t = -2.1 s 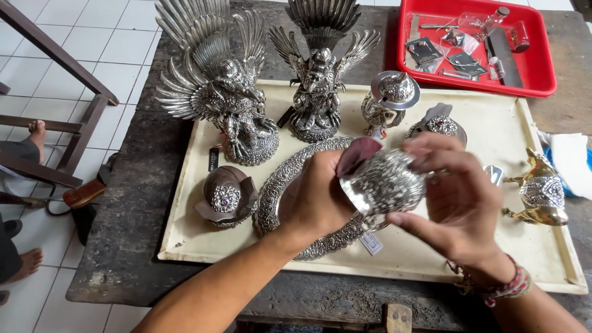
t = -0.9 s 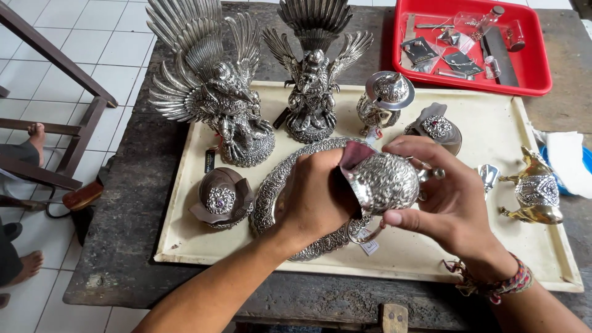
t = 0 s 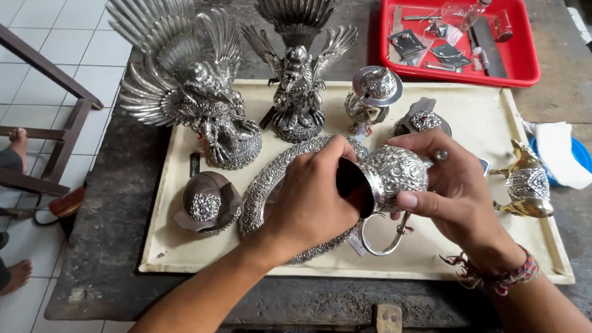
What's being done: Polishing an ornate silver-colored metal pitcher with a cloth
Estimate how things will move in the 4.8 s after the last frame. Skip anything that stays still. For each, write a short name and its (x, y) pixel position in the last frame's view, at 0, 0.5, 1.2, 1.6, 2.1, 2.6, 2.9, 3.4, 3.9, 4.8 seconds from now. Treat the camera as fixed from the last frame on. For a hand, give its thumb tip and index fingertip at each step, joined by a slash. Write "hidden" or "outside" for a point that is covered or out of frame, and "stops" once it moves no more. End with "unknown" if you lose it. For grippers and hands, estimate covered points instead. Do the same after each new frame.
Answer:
ornate silver pitcher: (388, 181) (415, 177) (365, 201) (376, 199) (364, 205) (373, 202) (415, 179) (435, 175) (394, 203) (379, 208)
maroon polishing cloth: (352, 187) (349, 199) hidden hidden hidden (340, 232) (330, 226) (350, 189) hidden hidden
left hand: (354, 199)/(352, 167) (336, 180)/(340, 180) (355, 169)/(336, 149) (354, 196)/(356, 167) (357, 177)/(308, 117) (352, 209)/(351, 157) (369, 223)/(377, 195) (334, 187)/(368, 173) (348, 196)/(350, 173) (352, 195)/(353, 148)
right hand: (400, 196)/(395, 148) (441, 194)/(419, 137) (367, 228)/(372, 170) (375, 236)/(400, 172) (368, 230)/(376, 177) (378, 229)/(387, 166) (431, 207)/(431, 145) (465, 200)/(451, 136) (398, 233)/(407, 168) (378, 239)/(403, 176)

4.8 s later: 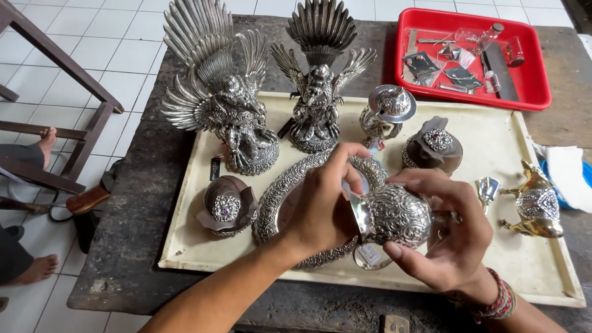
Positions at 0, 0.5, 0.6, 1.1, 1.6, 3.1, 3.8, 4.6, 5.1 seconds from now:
ornate silver pitcher: (392, 218) (389, 220) (391, 220) (387, 223) (397, 228) (420, 196) (411, 175) (403, 177) (384, 195)
maroon polishing cloth: hidden hidden hidden hidden hidden (373, 171) (387, 206) (379, 177) (369, 164)
left hand: (364, 206)/(368, 161) (350, 193)/(349, 154) (361, 186)/(366, 183) (374, 209)/(356, 155) (376, 217)/(377, 187) (364, 171)/(356, 158) (377, 199)/(367, 180) (372, 179)/(373, 197) (354, 164)/(367, 192)
right hand: (390, 247)/(416, 189) (387, 244)/(402, 189) (388, 247)/(412, 194) (391, 247)/(397, 191) (387, 256)/(423, 200) (447, 205)/(431, 160) (413, 190)/(439, 156) (379, 208)/(407, 147) (362, 226)/(393, 170)

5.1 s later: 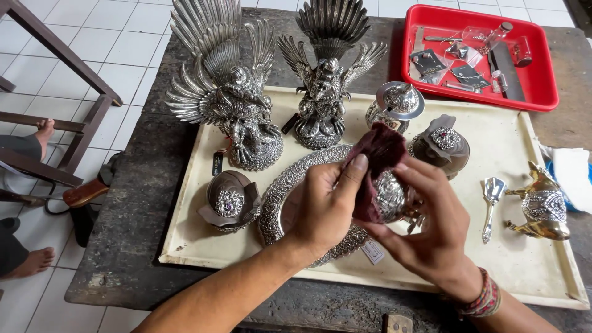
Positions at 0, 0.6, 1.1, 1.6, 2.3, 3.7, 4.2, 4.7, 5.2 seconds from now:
ornate silver pitcher: (390, 194) (405, 173) (383, 192) (402, 177) (404, 184) (390, 192) (403, 191) (368, 207) (414, 185)
maroon polishing cloth: (376, 163) (394, 200) (365, 163) (380, 163) (378, 166) (369, 174) (383, 176) (359, 186) (383, 179)
left hand: (361, 162)/(372, 191) (382, 190)/(384, 206) (354, 156)/(366, 182) (368, 170)/(380, 182) (370, 167)/(382, 180) (363, 160)/(362, 197) (372, 169)/(380, 192) (348, 173)/(363, 187) (378, 179)/(400, 188)
right hand: (367, 225)/(400, 169) (411, 207)/(410, 146) (373, 212)/(365, 199) (384, 209)/(420, 146) (388, 220)/(416, 151) (370, 229)/(420, 173) (387, 228)/(431, 174) (368, 228)/(391, 196) (397, 231)/(441, 169)

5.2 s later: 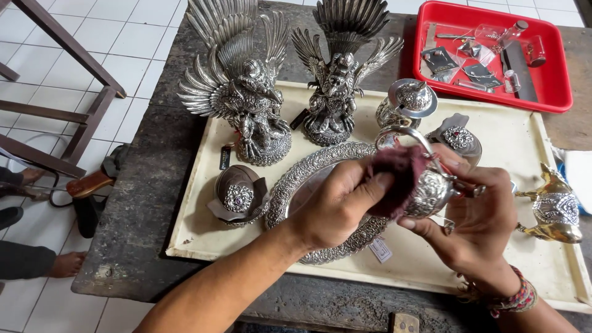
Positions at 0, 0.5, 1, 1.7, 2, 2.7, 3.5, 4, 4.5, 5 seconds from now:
ornate silver pitcher: (426, 185) (390, 178) (395, 176) (414, 175) (381, 173) (399, 171) (402, 186) (427, 170) (420, 170) (410, 190)
maroon polishing cloth: (396, 178) (409, 198) (435, 215) (406, 207) (420, 209) (425, 203) (373, 173) (399, 205) (409, 192) (387, 174)
left hand: (392, 178)/(413, 187) (417, 204)/(382, 199) (422, 213)/(407, 183) (397, 197)/(401, 192) (412, 193)/(406, 184) (416, 201)/(421, 162) (367, 169)/(371, 198) (379, 194)/(406, 189) (394, 188)/(373, 206) (376, 164)/(356, 204)
right hand: (407, 230)/(454, 169) (395, 223)/(427, 180) (414, 222)/(438, 177) (419, 219)/(445, 169) (388, 231)/(419, 175) (409, 224)/(438, 170) (396, 225)/(428, 168) (448, 203)/(448, 149) (417, 214)/(445, 165) (401, 231)/(429, 174)

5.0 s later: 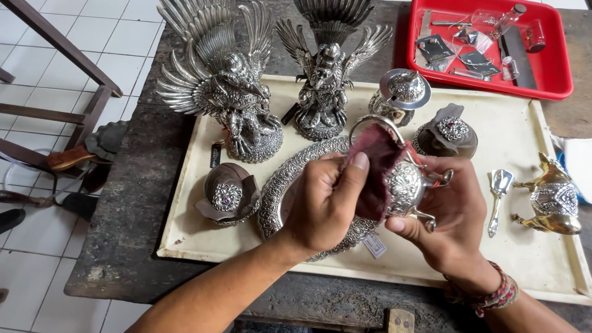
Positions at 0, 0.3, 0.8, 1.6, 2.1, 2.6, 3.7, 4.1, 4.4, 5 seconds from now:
ornate silver pitcher: (401, 183) (421, 163) (406, 191) (404, 181) (389, 180) (393, 163) (375, 179) (385, 179) (397, 171) (383, 176)
maroon polishing cloth: (376, 168) (405, 190) (381, 182) (377, 170) (371, 161) (388, 195) (386, 224) (397, 225) (397, 216) (380, 217)
left hand: (363, 158)/(345, 200) (393, 186)/(389, 197) (369, 171)/(370, 216) (364, 161)/(371, 186) (362, 151)/(360, 193) (398, 197)/(393, 181) (400, 210)/(372, 169) (399, 224)/(394, 162) (392, 202)/(395, 165) (401, 208)/(382, 175)
right hand: (392, 226)/(421, 166) (433, 203)/(446, 149) (389, 237)/(439, 183) (393, 225)/(431, 168) (384, 219)/(417, 164) (403, 210)/(431, 151) (382, 208)/(402, 185) (389, 220)/(420, 185) (392, 226)/(427, 171) (389, 239)/(426, 190)

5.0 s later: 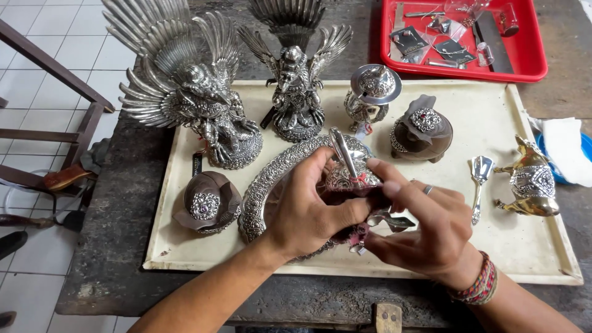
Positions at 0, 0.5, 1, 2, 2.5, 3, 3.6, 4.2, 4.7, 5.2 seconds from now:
ornate silver pitcher: (353, 174) (367, 178) (351, 178) (385, 171) (358, 188) (342, 202) (356, 197) (357, 184) (359, 165) (349, 168)
maroon polishing cloth: (355, 215) (348, 207) (361, 211) (345, 173) (337, 154) (326, 159) (331, 171) (319, 152) (355, 192) (360, 189)
left hand: (371, 204)/(356, 172) (352, 204)/(357, 150) (371, 206)/(359, 170) (346, 166)/(353, 181) (331, 165)/(333, 185) (324, 140)/(303, 163) (337, 155)/(324, 164) (324, 146)/(314, 155) (342, 177)/(337, 172) (350, 199)/(327, 124)
right hand: (364, 235)/(395, 185) (373, 225)/(398, 165) (360, 232)/(378, 181) (385, 215)/(414, 147) (354, 224)/(379, 166) (347, 238)/(356, 181) (361, 233)/(371, 175) (356, 219)/(374, 170) (360, 212)/(374, 166) (362, 222)/(378, 189)

